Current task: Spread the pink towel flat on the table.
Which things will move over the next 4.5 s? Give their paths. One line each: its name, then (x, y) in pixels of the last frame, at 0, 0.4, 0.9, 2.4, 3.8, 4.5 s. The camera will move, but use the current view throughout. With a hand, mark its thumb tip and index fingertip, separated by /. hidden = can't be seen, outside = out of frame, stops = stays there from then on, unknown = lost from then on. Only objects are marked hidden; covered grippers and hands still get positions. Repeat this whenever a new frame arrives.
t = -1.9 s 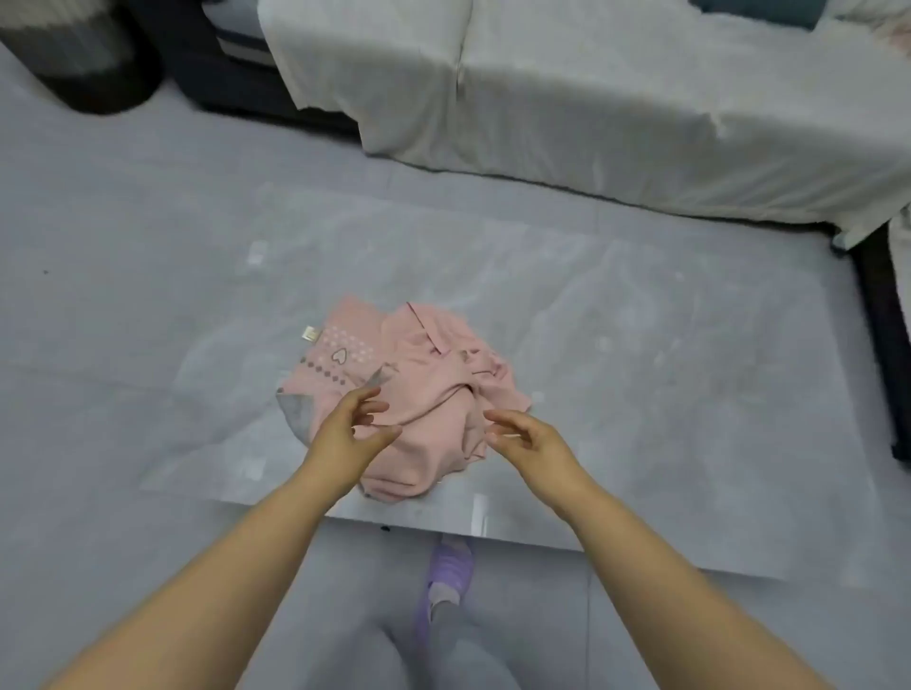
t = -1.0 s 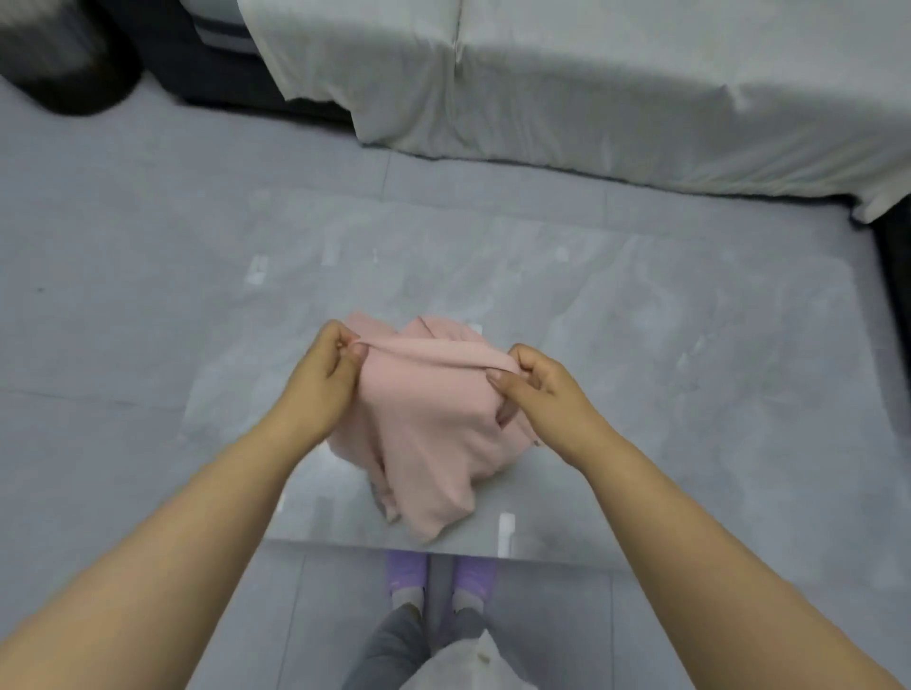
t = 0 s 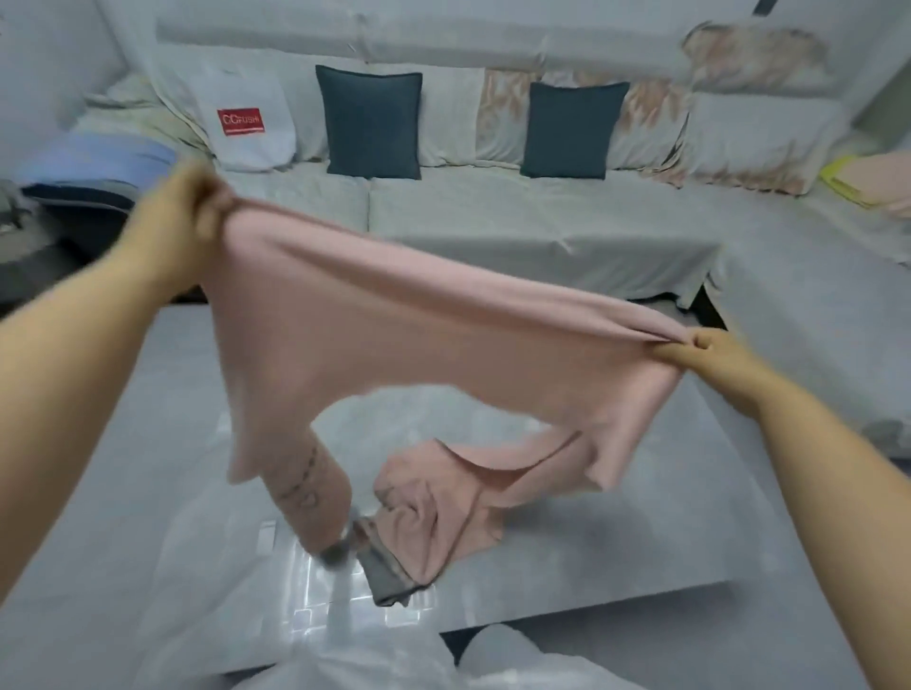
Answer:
pink towel with gray heart-patterned band: (441, 334) (510, 415) (492, 469) (490, 444) (502, 488) (506, 482)
left hand: (230, 194)/(235, 206) (379, 335)/(381, 337) (440, 474)/(413, 447) (421, 482)/(426, 474) (415, 519)/(428, 491) (367, 511)/(370, 477)
right hand: (646, 353)/(649, 359) (633, 328)/(627, 337) (580, 482)/(590, 456) (632, 469)/(623, 459) (607, 521)/(592, 503) (659, 463)/(639, 470)

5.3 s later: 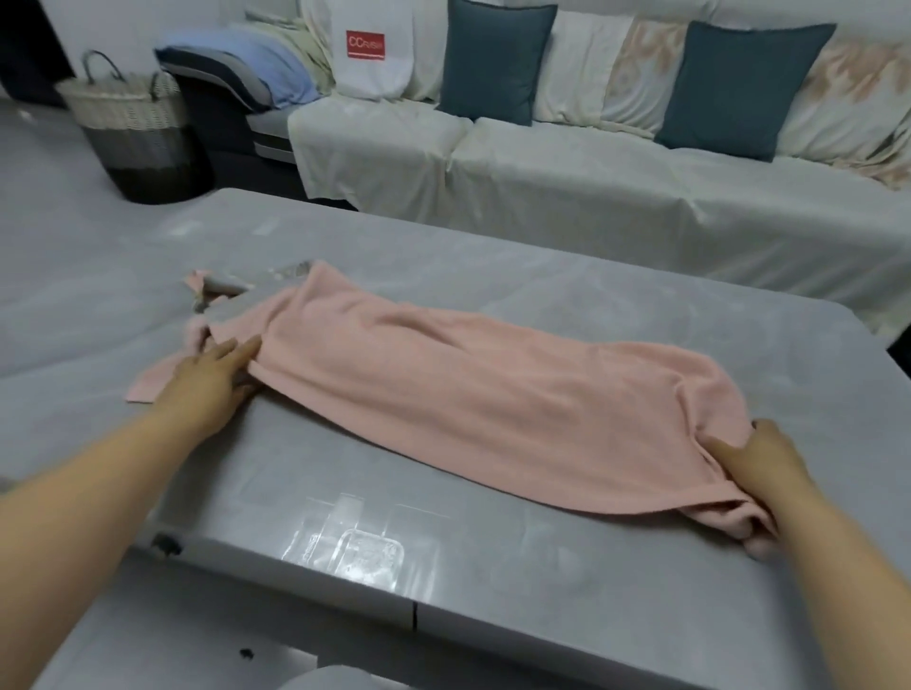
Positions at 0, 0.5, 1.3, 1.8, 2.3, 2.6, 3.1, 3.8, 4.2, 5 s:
pink towel with gray heart-patterned band: (484, 398) (503, 382) (501, 368) (472, 423) (465, 418) (435, 428) (434, 444) (415, 424) (433, 414) (378, 417)
left hand: (250, 384)/(251, 339) (186, 342)/(202, 297) (209, 333)/(236, 301) (171, 394)/(215, 367) (132, 374)/(159, 330) (148, 366)/(175, 302) (232, 384)/(252, 353) (119, 381)/(80, 347) (177, 338)/(162, 328) (80, 375)/(79, 351)
right hand: (697, 440)/(744, 444) (855, 407)/(870, 403) (648, 386)/(638, 354) (723, 543)/(664, 526) (393, 421)/(380, 395) (408, 420)/(365, 410) (371, 430)/(338, 423) (193, 427)/(206, 357) (302, 344)/(297, 330) (233, 320)/(250, 295)

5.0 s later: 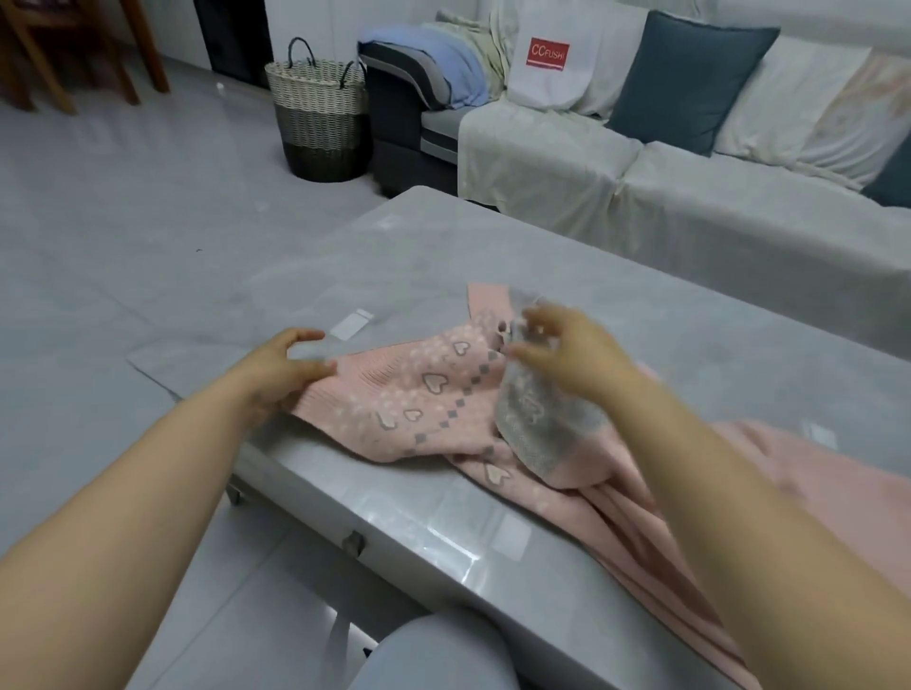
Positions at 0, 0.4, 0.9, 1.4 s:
pink towel with gray heart-patterned band: (641, 491) (648, 497) (656, 516) (624, 504)
left hand: (335, 366)/(332, 340) (298, 359)/(311, 343) (461, 335)/(506, 385) (334, 370)/(312, 316)
right hand: (502, 348)/(512, 322) (598, 279)/(578, 293) (565, 282)/(546, 279) (481, 430)/(470, 415)

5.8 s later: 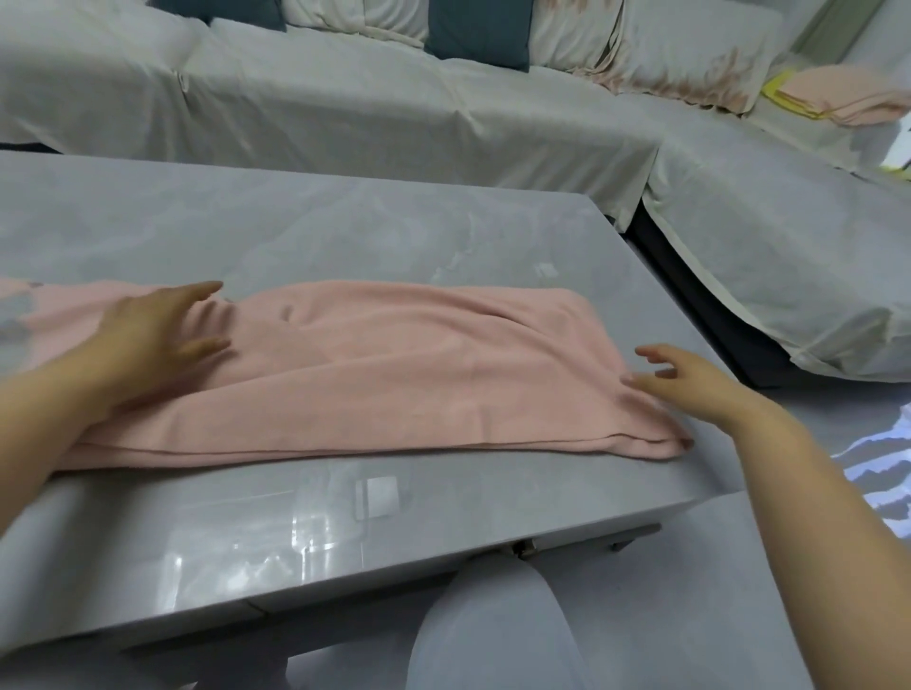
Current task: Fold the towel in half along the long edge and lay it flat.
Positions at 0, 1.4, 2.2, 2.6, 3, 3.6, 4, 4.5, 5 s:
pink towel with gray heart-patterned band: (306, 377) (322, 374) (276, 395) (276, 395) (405, 421) (420, 361) (427, 378) (482, 285) (402, 319)
left hand: (226, 347)/(219, 290) (218, 302)/(203, 276) (294, 318)/(275, 277) (393, 249)/(378, 206) (485, 269)/(466, 247) (547, 203)/(537, 202) (530, 198)/(522, 203) (545, 133)/(548, 133) (568, 299)/(551, 319)
right hand: (622, 382)/(635, 355) (566, 258)/(590, 209) (522, 357)/(545, 327) (583, 302)/(594, 300) (555, 281)/(554, 280) (583, 243)/(576, 238) (601, 354)/(607, 350) (708, 313)/(709, 306) (633, 348)/(626, 335)

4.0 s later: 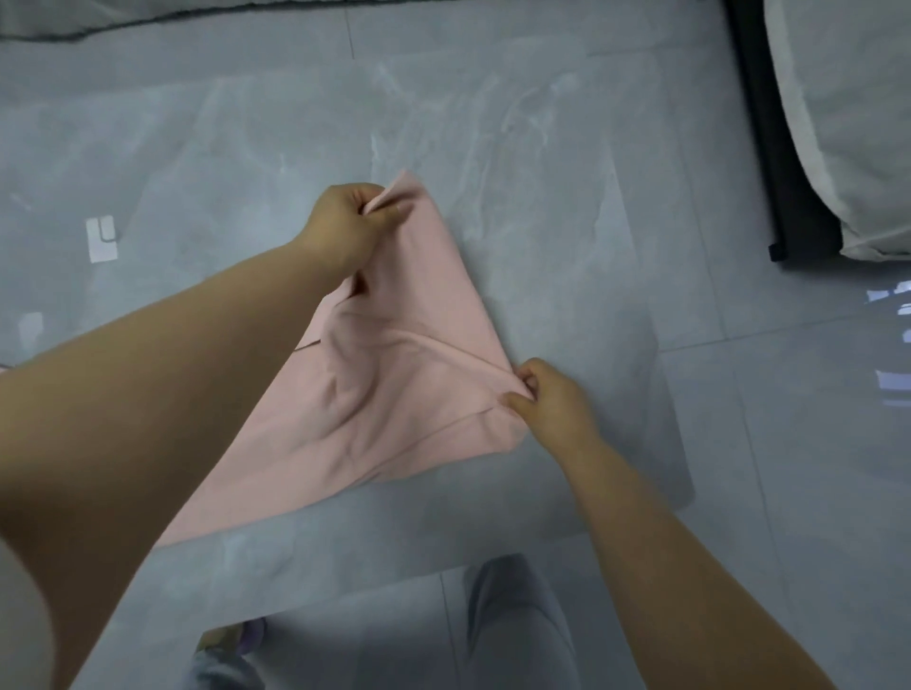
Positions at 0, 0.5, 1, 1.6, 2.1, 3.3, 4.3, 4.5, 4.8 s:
pink towel with gray heart-patterned band: (320, 420) (353, 341) (281, 364) (273, 373) (272, 378) (261, 404) (132, 441) (119, 441) (89, 445)
left hand: (409, 204)/(395, 220) (429, 68)/(423, 90) (446, 375)/(439, 374) (420, 414)/(421, 408) (429, 454)/(410, 388) (195, 564)/(197, 480) outside outside outside
right hand: (502, 398)/(516, 384) (617, 394)/(623, 384) (546, 381)/(545, 359) (560, 390)/(559, 372) (560, 397)/(578, 368) (507, 287)/(516, 273) (12, 629)/(12, 548) (77, 607)/(36, 544) outside

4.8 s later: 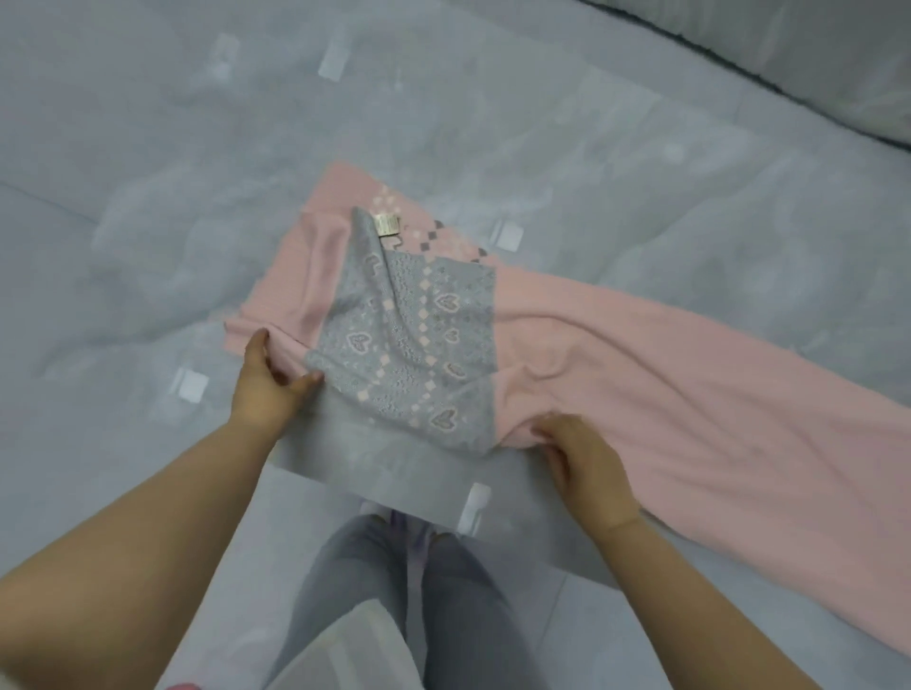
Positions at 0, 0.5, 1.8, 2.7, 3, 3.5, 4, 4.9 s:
pink towel with gray heart-patterned band: (598, 391) (533, 388) (410, 352) (426, 352) (444, 358) (417, 349) (403, 351) (415, 321)
left hand: (320, 371)/(263, 332) (236, 351)/(231, 367) (179, 345)/(167, 363) (166, 361)/(150, 371) (181, 371)/(173, 384) (185, 364)/(187, 377) (173, 374)/(176, 375) (122, 344)/(118, 343)
right hand: (544, 447)/(532, 428) (379, 282)/(387, 251) (315, 176)/(330, 170) (390, 210)/(394, 205) (400, 244)/(411, 246) (298, 183)/(315, 170) (275, 164)/(291, 154) (305, 52)/(311, 51)

